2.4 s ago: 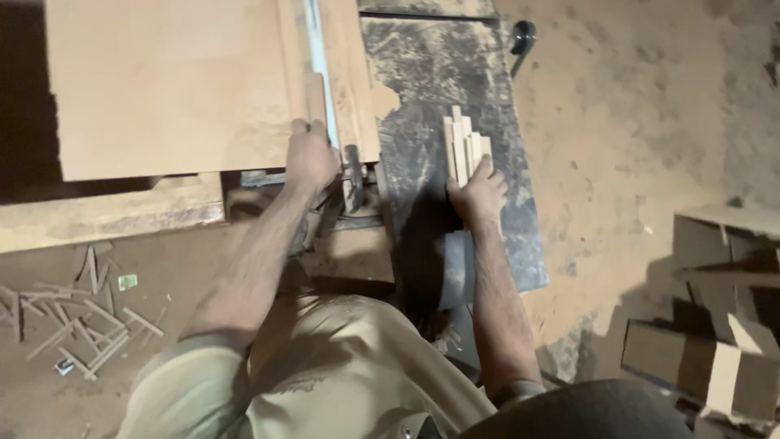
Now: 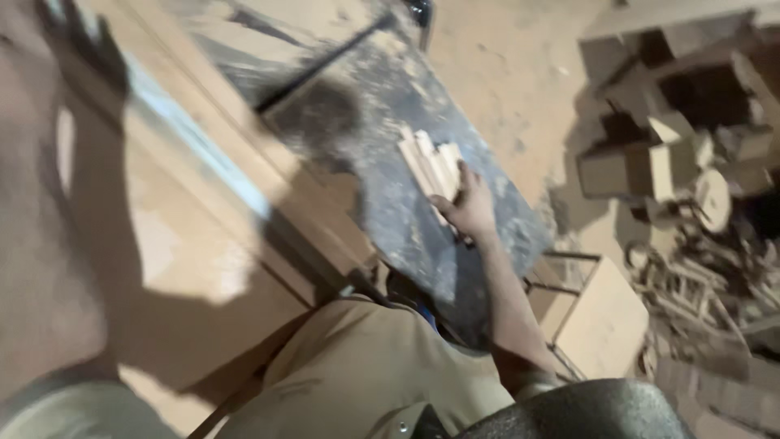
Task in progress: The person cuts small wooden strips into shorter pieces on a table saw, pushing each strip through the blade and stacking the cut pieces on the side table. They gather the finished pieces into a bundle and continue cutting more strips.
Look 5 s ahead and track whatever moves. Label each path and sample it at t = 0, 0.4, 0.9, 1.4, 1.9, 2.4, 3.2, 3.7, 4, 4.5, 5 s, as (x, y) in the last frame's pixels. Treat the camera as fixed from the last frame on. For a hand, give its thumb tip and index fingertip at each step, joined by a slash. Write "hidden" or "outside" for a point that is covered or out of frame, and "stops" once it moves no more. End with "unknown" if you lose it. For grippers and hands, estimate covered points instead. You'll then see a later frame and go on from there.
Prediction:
bundle of wooden strips: (434, 174) (435, 168) (437, 155) (431, 161) (434, 159) (443, 172) (430, 170) (446, 168) (457, 167) (439, 154) (447, 164)
small wooden strip: hidden (409, 170) (406, 157) (349, 231) (269, 204) hidden hidden hidden hidden hidden hidden
small wooden strip: hidden hidden hidden hidden hidden hidden hidden (405, 180) (338, 185) (270, 215) (254, 192)
left hand: (120, 56)/(81, 9) (421, 200)/(414, 185) (425, 186)/(413, 175) (366, 267)/(359, 248) (309, 243)/(276, 214) (280, 213)/(234, 176) (98, 37)/(103, 25) (408, 180)/(406, 178) (336, 213)/(315, 216) (298, 240)/(277, 219) (272, 212)/(237, 177)
right hand: (432, 201)/(463, 161) (428, 198)/(463, 153) (434, 186)/(470, 140) (433, 192)/(457, 149) (438, 193)/(461, 153) (448, 205)/(469, 166) (435, 204)/(460, 164) (443, 197)/(476, 160) (448, 189)/(483, 154) (437, 182)/(466, 143) (446, 195)/(474, 156)

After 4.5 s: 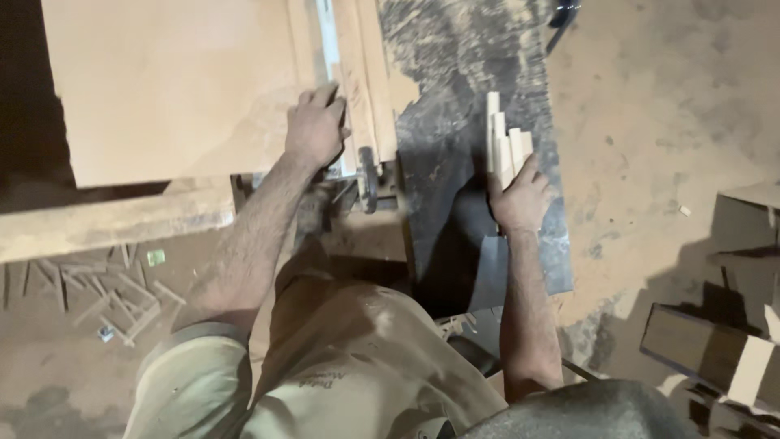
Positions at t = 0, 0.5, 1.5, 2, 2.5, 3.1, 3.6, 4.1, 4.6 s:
bundle of wooden strips: (508, 152) (510, 163) (506, 181) (525, 172) (519, 156) (515, 170) (520, 189) (492, 165) (523, 194)
small wooden strip: (338, 98) (339, 78) hidden hidden hidden hidden hidden hidden hidden
small wooden strip: (494, 127) (495, 136) (479, 155) (482, 129) (328, 100) (338, 81) (328, 11) hidden hidden
left hand: (345, 135)/(340, 106) (341, 102)/(334, 58) outside (480, 125)/(479, 118) (343, 117)/(336, 112) (336, 94)/(336, 63) (338, 47)/outside outside (478, 182)/(479, 182)
right hand: (491, 177)/(540, 157) (492, 190)/(539, 170) (485, 195)/(537, 185) (501, 185)/(549, 176) (499, 178)/(541, 162) (496, 193)/(539, 169) (498, 209)/(543, 190) (471, 188)/(516, 173) (499, 209)/(550, 200)

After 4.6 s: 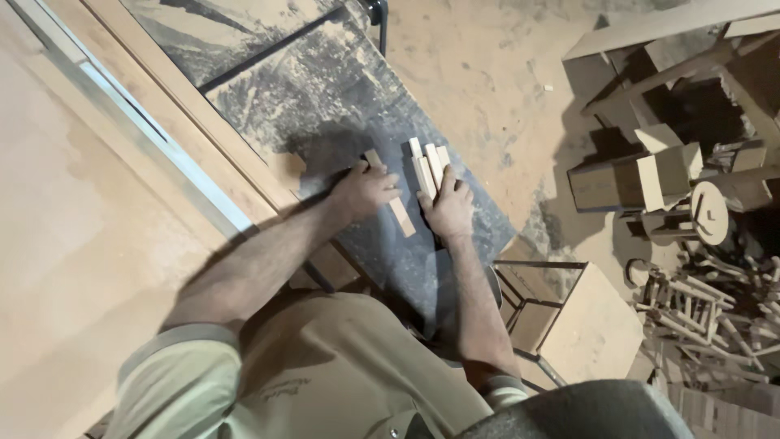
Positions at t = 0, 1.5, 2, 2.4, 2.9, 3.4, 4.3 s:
bundle of wooden strips: (430, 172) (430, 177) (420, 168) (436, 188) (428, 165) (410, 166) (397, 183)
small wooden strip: (391, 195) (203, 162) (148, 102) hidden hidden hidden hidden
small wooden strip: hidden hidden hidden (418, 206) (407, 182) (373, 164) (242, 204)
left hand: (390, 187)/(390, 185) (208, 172)/(176, 137) (131, 93)/(107, 59) (188, 42)/(185, 26) (417, 189)/(412, 170) (375, 192)/(362, 151) (252, 216)/(222, 182)
right hand: (419, 195)/(453, 165) (426, 203)/(449, 169) (416, 195)/(439, 159) (425, 203)/(458, 172) (414, 189)/(449, 151) (407, 199)/(423, 162) (398, 214)/(409, 180)

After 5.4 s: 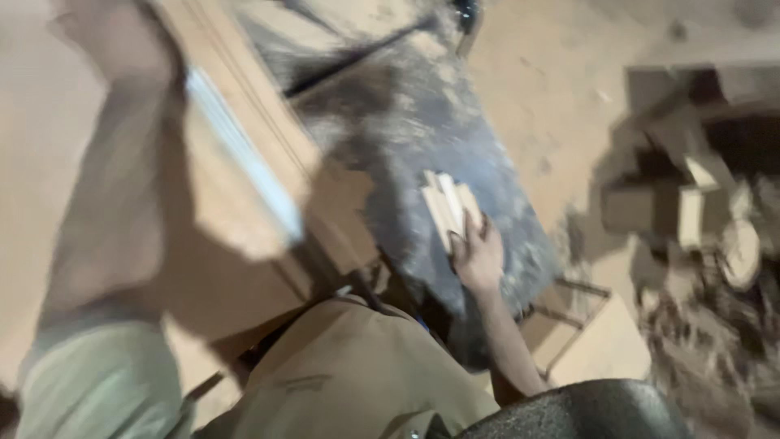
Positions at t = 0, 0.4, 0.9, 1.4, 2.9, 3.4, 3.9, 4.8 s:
bundle of wooden strips: (451, 210) (471, 178) (477, 184) (471, 179) (470, 205) (466, 191) (460, 180) (462, 185)
small wooden strip: hidden (432, 228) (297, 179) (285, 192) hidden hidden hidden hidden
small wooden strip: hidden hidden hidden hidden hidden (441, 191) (270, 209) (269, 165)
left hand: outside (429, 209)/(438, 207) (306, 204)/(296, 197) (300, 212)/(282, 180) (400, 159)/(397, 166) (448, 200)/(453, 196) (276, 203)/(263, 191) (283, 184)/(259, 150)
right hand: (452, 236)/(469, 211) (464, 206)/(485, 182) (469, 213)/(490, 187) (466, 210)/(485, 182) (448, 258)/(493, 226) (454, 232)/(481, 205) (460, 212)/(474, 192) (467, 220)/(479, 202)

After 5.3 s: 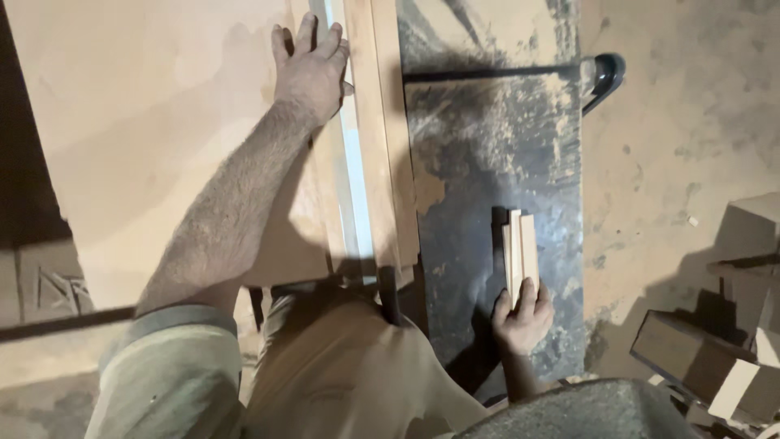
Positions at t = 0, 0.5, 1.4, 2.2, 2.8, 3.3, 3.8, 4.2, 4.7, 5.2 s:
bundle of wooden strips: (520, 254) (522, 261) (510, 236) (500, 232) (503, 240) (500, 257) (495, 258) (502, 252) (498, 241) (501, 243)
small wooden strip: hidden hidden (492, 233) (350, 182) (361, 147) (347, 74) hidden hidden hidden hidden
small wooden strip: hidden hidden hidden hidden hidden hidden hidden (471, 260) (451, 232) (341, 170)
left hand: (346, 90)/(339, 42) outside (512, 249)/(499, 224) (355, 203)/(350, 184) (357, 168)/(355, 139) (345, 87)/(343, 55) outside (470, 272)/(475, 263) (443, 232)/(444, 225) (363, 193)/(358, 166)
right hand: (507, 293)/(531, 280) (510, 294)/(533, 282) (485, 285)/(510, 262) (491, 265)/(511, 252) (491, 275)/(514, 263) (490, 294)/(514, 281) (499, 294)/(511, 284) (485, 286)/(514, 272) (495, 281)/(514, 266) (504, 273)/(517, 261)

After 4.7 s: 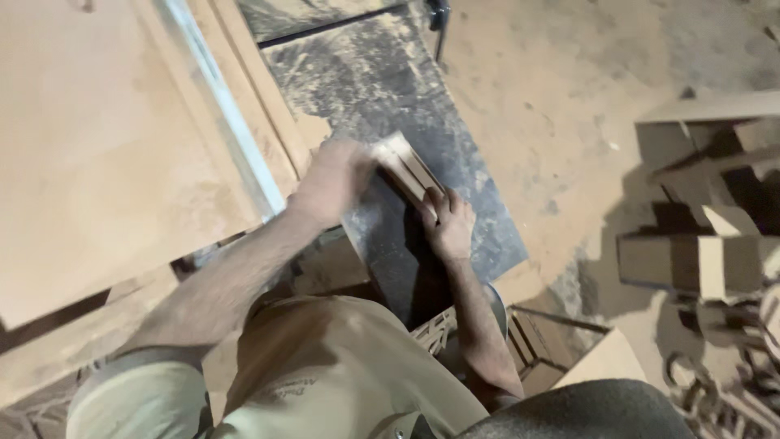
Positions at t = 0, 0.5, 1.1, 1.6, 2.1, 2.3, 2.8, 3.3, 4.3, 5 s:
bundle of wooden strips: (409, 172) (412, 172) (420, 178) (428, 199) (425, 194) (439, 185) (461, 183) (434, 173) (440, 182) (449, 203)
small wooden strip: (357, 168) (243, 154) (251, 131) (225, 78) hidden hidden hidden hidden hidden hidden
small wooden strip: hidden hidden hidden hidden (408, 201) (408, 197) (394, 155) (253, 152) (260, 152) (234, 98)
left hand: (349, 171)/(350, 165) (273, 170)/(259, 147) (266, 156)/(246, 119) (230, 96)/(213, 58) outside (326, 104)/(330, 101) (362, 178)/(361, 172) (266, 161)/(257, 158) (279, 187)/(258, 152) (238, 110)/(214, 73)
right hand: (424, 210)/(432, 188) (429, 200)/(432, 182) (434, 209)/(441, 191) (437, 230)/(444, 210) (432, 225)/(444, 209) (441, 217)/(459, 204) (463, 216)/(477, 196) (443, 206)/(455, 185) (446, 212)/(459, 194) (454, 231)/(468, 211)

